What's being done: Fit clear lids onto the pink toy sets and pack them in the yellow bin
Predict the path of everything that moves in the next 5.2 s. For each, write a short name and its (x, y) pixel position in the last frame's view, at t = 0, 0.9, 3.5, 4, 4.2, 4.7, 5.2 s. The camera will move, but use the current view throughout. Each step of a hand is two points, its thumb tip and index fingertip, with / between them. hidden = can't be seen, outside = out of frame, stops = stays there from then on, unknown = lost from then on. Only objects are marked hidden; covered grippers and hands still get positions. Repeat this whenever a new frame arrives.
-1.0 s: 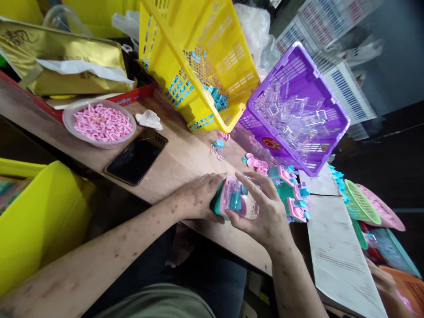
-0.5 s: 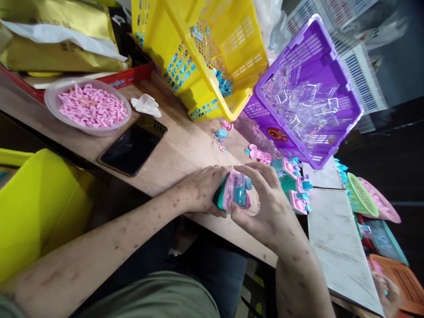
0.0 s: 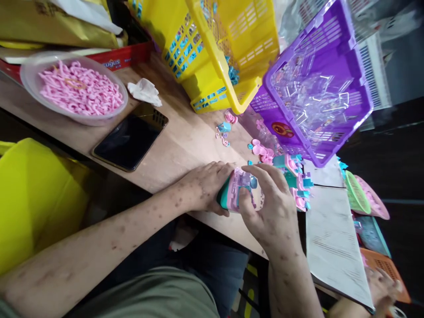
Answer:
pink and teal toy set: (235, 192) (203, 163) (210, 158) stops
clear plastic lid: (250, 192) (209, 152) (224, 142) stops
pink and teal toy set: (299, 200) (299, 200) (247, 194) (247, 194) (249, 197) (249, 196) (249, 181)
clear plastic lid: hidden hidden (277, 204) (272, 201) (275, 204) (273, 202) (267, 180)
left hand: (225, 214)/(239, 173) (208, 175)/(209, 140) (241, 217)/(256, 176) (238, 217)/(248, 177) (236, 217)/(247, 179) (238, 218)/(248, 183) (246, 218)/(260, 200)
right hand: (243, 186)/(241, 169) (278, 174)/(300, 148) (263, 196)/(272, 169) (263, 195)/(263, 171) (264, 197)/(263, 173) (262, 195)/(258, 173) (249, 187)/(276, 163)

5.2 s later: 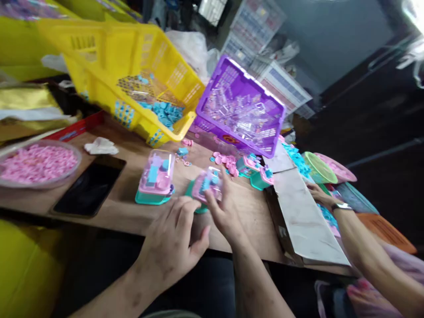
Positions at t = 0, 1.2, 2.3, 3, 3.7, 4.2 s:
pink and teal toy set: (204, 188) (179, 176) stops
clear plastic lid: (211, 183) (182, 165) stops
pink and teal toy set: (248, 165) (221, 215) (222, 212) stops
clear plastic lid: hidden hidden (246, 202) (239, 201) (246, 203) (229, 205)
left hand: (202, 219)/(204, 201) (221, 236)/(225, 194) (222, 237)/(220, 188) (223, 238)/(219, 186) (225, 239)/(220, 188) (226, 238)/(218, 181)
right hand: (202, 194)/(217, 168) (241, 225)/(237, 210) (243, 190)/(229, 184) (248, 186)/(237, 177) (251, 212)/(238, 186) (227, 199)/(225, 182)

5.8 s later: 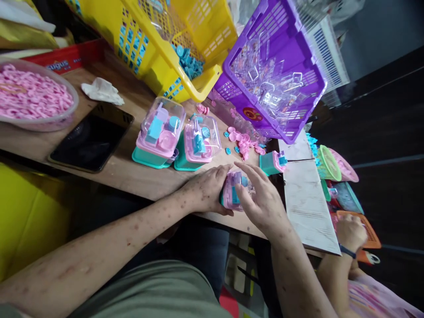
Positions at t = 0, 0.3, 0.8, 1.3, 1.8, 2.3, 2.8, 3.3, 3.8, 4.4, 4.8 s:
pink and teal toy set: (233, 190) (226, 178) (216, 159) stops
clear plastic lid: (243, 187) (235, 170) (226, 150) stops
pink and teal toy set: (273, 163) (273, 163) (278, 163) (232, 198) (230, 199) (235, 198) (238, 197) (240, 199) (245, 198) stops
clear plastic lid: hidden hidden hidden hidden hidden (285, 93) (266, 185) (269, 182) (260, 200) stops
left hand: (230, 214)/(234, 169) (224, 208)/(220, 183) (204, 237)/(205, 237) (223, 216)/(229, 173) (223, 217)/(227, 176) (227, 221)/(237, 176) (232, 221)/(241, 176) (234, 223)/(241, 177) (234, 219)/(243, 176) (235, 220)/(240, 178) (236, 221)/(242, 180)

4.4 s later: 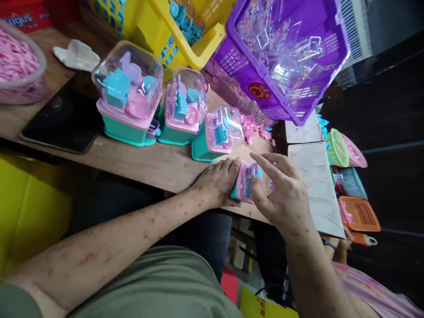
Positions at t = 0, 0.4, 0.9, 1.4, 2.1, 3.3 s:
pink and teal toy set: (213, 138) (213, 138) (213, 138) (213, 138) (213, 138) (222, 144)
pink and teal toy set: (245, 183) (246, 183) (245, 183) (245, 185) (236, 189) (257, 175)
clear plastic lid: (261, 181) (261, 183) (259, 182) (255, 183) (243, 176) (267, 171)
left hand: (236, 204)/(243, 161) (236, 205)/(244, 163) (235, 204)/(243, 163) (237, 210)/(245, 162) (236, 197)/(233, 163) (249, 132)/(246, 118)
right hand: (252, 176)/(247, 154) (253, 175)/(251, 155) (251, 174)/(245, 156) (268, 171)/(259, 150) (275, 192)/(253, 172) (261, 172)/(251, 161)

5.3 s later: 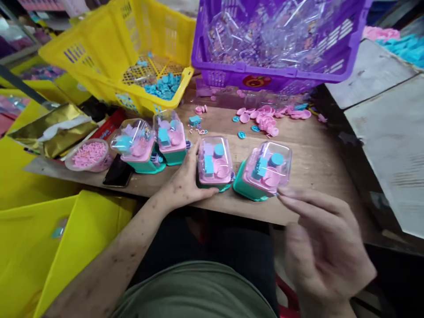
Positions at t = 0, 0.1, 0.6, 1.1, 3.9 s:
pink and teal toy set: (141, 152) (141, 152) (141, 152) hidden (68, 223)
clear plastic lid: (134, 138) (134, 138) (134, 138) hidden (4, 221)
pink and teal toy set: (215, 168) (215, 167) (212, 169) (202, 171) (75, 248)
clear plastic lid: (215, 156) (214, 156) (198, 157) (186, 162) (69, 231)
left hand: (217, 191)/(200, 136) (220, 192)/(200, 138) (220, 195)/(197, 146) (136, 129)/(137, 103) outside

